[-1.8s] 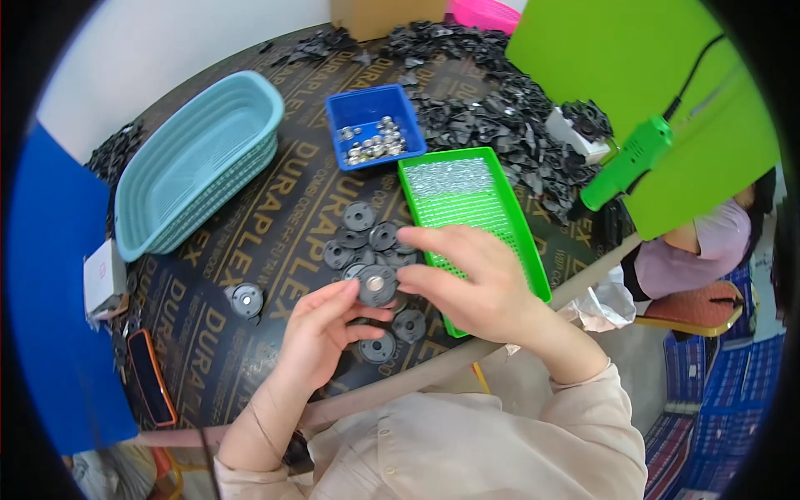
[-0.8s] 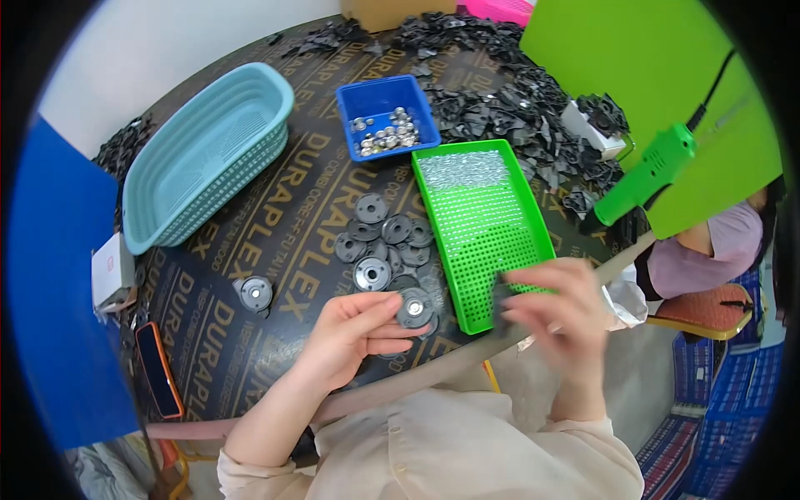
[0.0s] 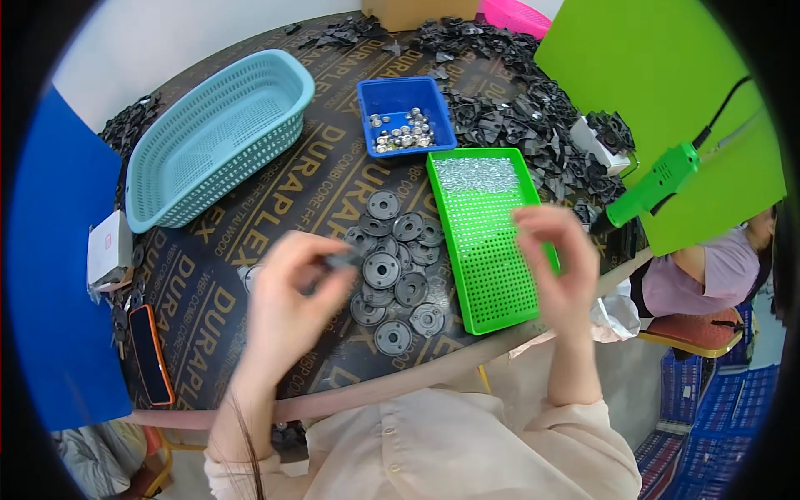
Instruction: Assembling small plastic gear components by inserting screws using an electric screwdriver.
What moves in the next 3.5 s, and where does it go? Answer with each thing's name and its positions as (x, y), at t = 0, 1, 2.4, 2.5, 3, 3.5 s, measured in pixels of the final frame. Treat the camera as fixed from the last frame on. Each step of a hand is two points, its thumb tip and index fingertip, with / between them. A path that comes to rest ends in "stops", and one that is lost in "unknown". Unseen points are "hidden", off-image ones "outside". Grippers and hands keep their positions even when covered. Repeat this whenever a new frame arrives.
round dark gray plastic disc: (335, 261) (296, 231) stops
round dark gray plastic disc: (368, 309) (349, 323) (403, 297) (405, 293) (416, 316) (407, 297)
angular black plastic plate: (344, 259) (293, 234) stops
small silver metal bearing: hidden hidden (400, 298) (402, 293) (411, 317) (402, 299)
left hand: (343, 272)/(345, 251) (360, 332)/(345, 307) (386, 279)/(392, 282) (384, 279)/(388, 281) (400, 295)/(413, 286) (383, 281)/(395, 282)
right hand: (518, 242)/(522, 229) (401, 135)/(403, 132) (420, 307)/(414, 293) (417, 316)/(412, 285) (481, 322)/(491, 270) (618, 212)/(623, 220)

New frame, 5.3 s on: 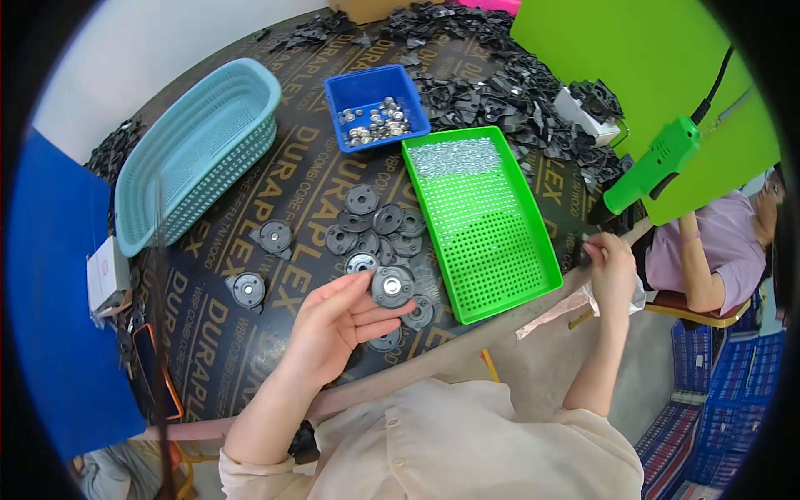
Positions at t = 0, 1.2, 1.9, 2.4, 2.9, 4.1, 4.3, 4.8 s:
round dark gray plastic disc: (392, 286) (379, 290) (355, 291) (278, 337) (291, 300) (282, 302) stops
angular black plastic plate: (582, 249) (383, 287) (360, 288) (284, 339) (295, 304) (281, 306) stops
small silver metal bearing: (392, 286) hidden hidden (278, 337) (292, 300) stops
left hand: (361, 275)/(388, 273) (367, 283)/(366, 279) (335, 298)/(345, 278) (273, 360)/(278, 345) (289, 342)/(298, 308) (351, 319)/(352, 286) (370, 301)/(371, 258) (358, 274)/(356, 247)
right hand: (591, 248)/(596, 243) (452, 298)/(451, 277) (557, 231)/(562, 204) (521, 163)/(507, 136) (559, 188)/(557, 170) (536, 195)/(518, 160) (536, 189)/(522, 154) (376, 130)/(365, 128)

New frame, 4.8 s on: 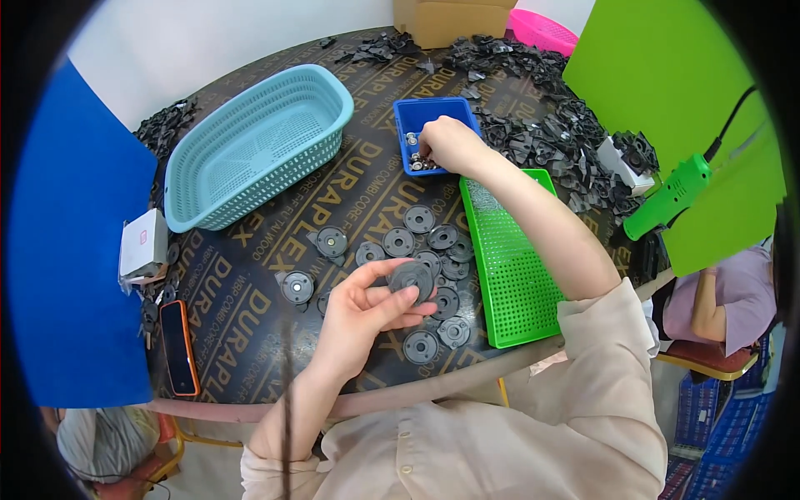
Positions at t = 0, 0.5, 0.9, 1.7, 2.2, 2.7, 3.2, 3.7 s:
round dark gray plastic disc: (411, 280) (411, 278) (413, 291) (411, 287) (402, 288) (420, 289) (425, 302) (426, 293)
angular black plastic plate: hidden hidden hidden hidden (588, 264) (589, 280) (438, 293) (433, 293)
small silver metal bearing: hidden (422, 136) (420, 175) (412, 287) (402, 288) (420, 290) hidden hidden
left hand: (411, 288)/(410, 263) (388, 269)/(414, 271) (386, 276)/(415, 282) (384, 271)/(411, 277) (377, 269)/(404, 277) (391, 280)/(419, 281) (407, 291)/(428, 294) (419, 287)/(440, 285)
right hand: (434, 156)/(424, 152) (433, 139)/(425, 130) (421, 284)/(406, 272) (582, 223)/(571, 205) (595, 274)/(588, 254) (593, 280)/(594, 273) (466, 298)/(460, 289) (445, 301)/(443, 283)

